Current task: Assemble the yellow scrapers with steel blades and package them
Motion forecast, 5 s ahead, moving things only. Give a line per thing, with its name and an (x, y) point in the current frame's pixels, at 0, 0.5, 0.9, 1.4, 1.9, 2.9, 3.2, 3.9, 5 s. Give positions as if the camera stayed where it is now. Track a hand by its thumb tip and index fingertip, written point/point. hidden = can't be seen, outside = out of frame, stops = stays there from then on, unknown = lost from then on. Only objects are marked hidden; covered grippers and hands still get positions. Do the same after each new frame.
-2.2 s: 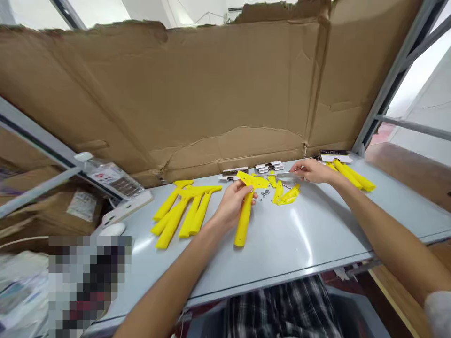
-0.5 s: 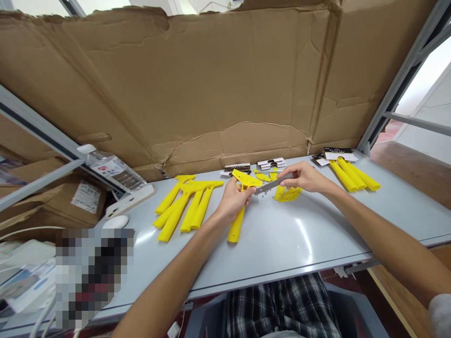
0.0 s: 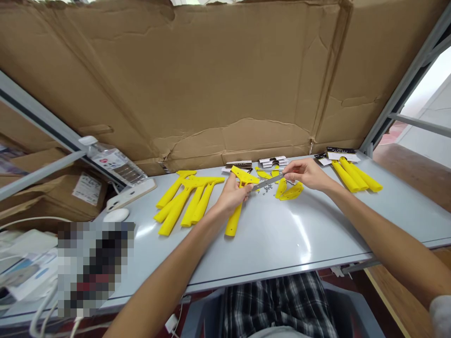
yellow scraper handle: (237, 207) (238, 206) (238, 208) (238, 207) (238, 206) (236, 201) (236, 203) (240, 205) (245, 210)
steel blade: (268, 182) (271, 181) (272, 179) (271, 188) (280, 180) (266, 179) (267, 180) stops
left hand: (256, 186)/(247, 177) (263, 186)/(249, 178) (263, 187)/(253, 181) (266, 188)/(256, 187) (262, 185)/(255, 184) (259, 181)/(247, 179) (258, 182)/(249, 180) (260, 182)/(252, 181) (265, 181)/(257, 179)

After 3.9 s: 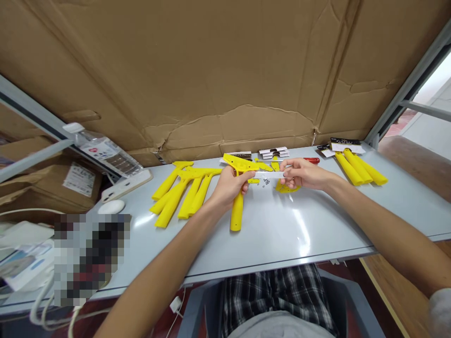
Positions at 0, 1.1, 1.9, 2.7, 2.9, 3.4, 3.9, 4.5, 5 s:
yellow scraper handle: (238, 197) (244, 203) (246, 210) stops
steel blade: (268, 175) (271, 172) (272, 172) (268, 176) (266, 178) (262, 177) (262, 163) (252, 174) (258, 174)
left hand: (260, 174)/(251, 173) (265, 173)/(257, 170) (266, 180)/(265, 177) (266, 182)/(264, 180) (269, 181)/(266, 182) (266, 176)/(266, 181) (262, 177)/(259, 177) (259, 171)/(259, 179) (258, 171)/(260, 177)
right hand: (283, 176)/(282, 173) (278, 173)/(278, 162) (274, 179)/(268, 173) (272, 179)/(270, 170) (270, 180)/(272, 172) (267, 176)/(270, 177) (273, 171)/(275, 176) (265, 181)/(270, 182) (267, 178)/(268, 184)

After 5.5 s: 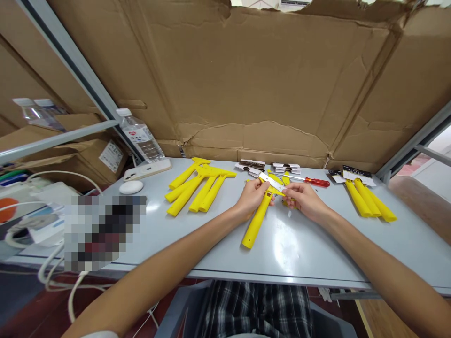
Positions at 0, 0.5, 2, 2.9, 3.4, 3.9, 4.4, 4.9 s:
yellow scraper handle: (260, 212) (256, 217) (258, 215) (268, 216) (272, 221) stops

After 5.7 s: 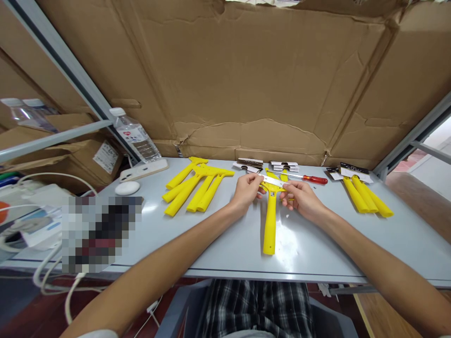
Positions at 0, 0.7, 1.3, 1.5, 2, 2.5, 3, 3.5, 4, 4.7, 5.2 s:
right hand: (281, 185)/(282, 190) (279, 187)/(281, 190) (279, 187)/(280, 190) (279, 186)/(281, 189) (282, 185)/(286, 188) (282, 187)/(285, 188) (282, 185)/(284, 189) (297, 180)/(295, 181) (288, 198)/(286, 196) (298, 205)/(295, 201) (300, 196)/(291, 195)

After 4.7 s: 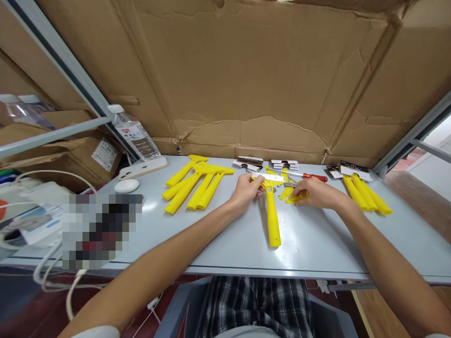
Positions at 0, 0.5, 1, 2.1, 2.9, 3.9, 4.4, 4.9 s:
yellow scraper handle: (272, 210) (273, 210) (272, 209) (276, 211) (281, 211) stops
steel blade: (269, 177) (270, 176) (269, 176) (271, 182) (264, 178) (271, 182) (274, 184) (274, 180)
yellow clamp plate: (298, 197) (298, 193) (298, 171) (275, 172) (275, 175) (273, 178) (277, 177) (280, 174)
right hand: (298, 203)/(295, 199) (300, 194)/(291, 193) (301, 166)/(300, 157) (285, 175)/(290, 172) (285, 178)/(290, 173) (283, 177)/(286, 175) (289, 174)/(287, 174) (291, 172)/(289, 173)

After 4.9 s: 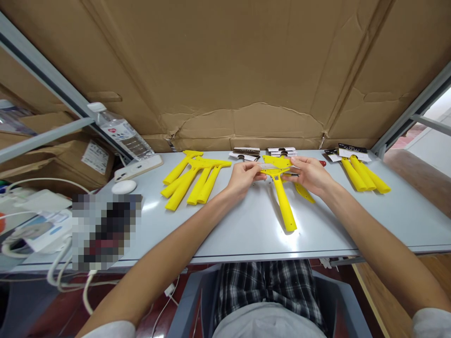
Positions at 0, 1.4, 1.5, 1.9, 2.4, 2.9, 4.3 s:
yellow scraper handle: (283, 198) (283, 199) (284, 199) (286, 200) (285, 203) (283, 208) (287, 200)
yellow clamp plate: (277, 161) (290, 149) (283, 154) (277, 159) (276, 160) (271, 165) (277, 167)
right hand: (288, 159)/(286, 161) (298, 155)/(299, 155) (292, 157)/(292, 160) (283, 165)/(286, 162) (282, 167)/(285, 162) (277, 172)/(280, 165) (289, 163)/(293, 160)

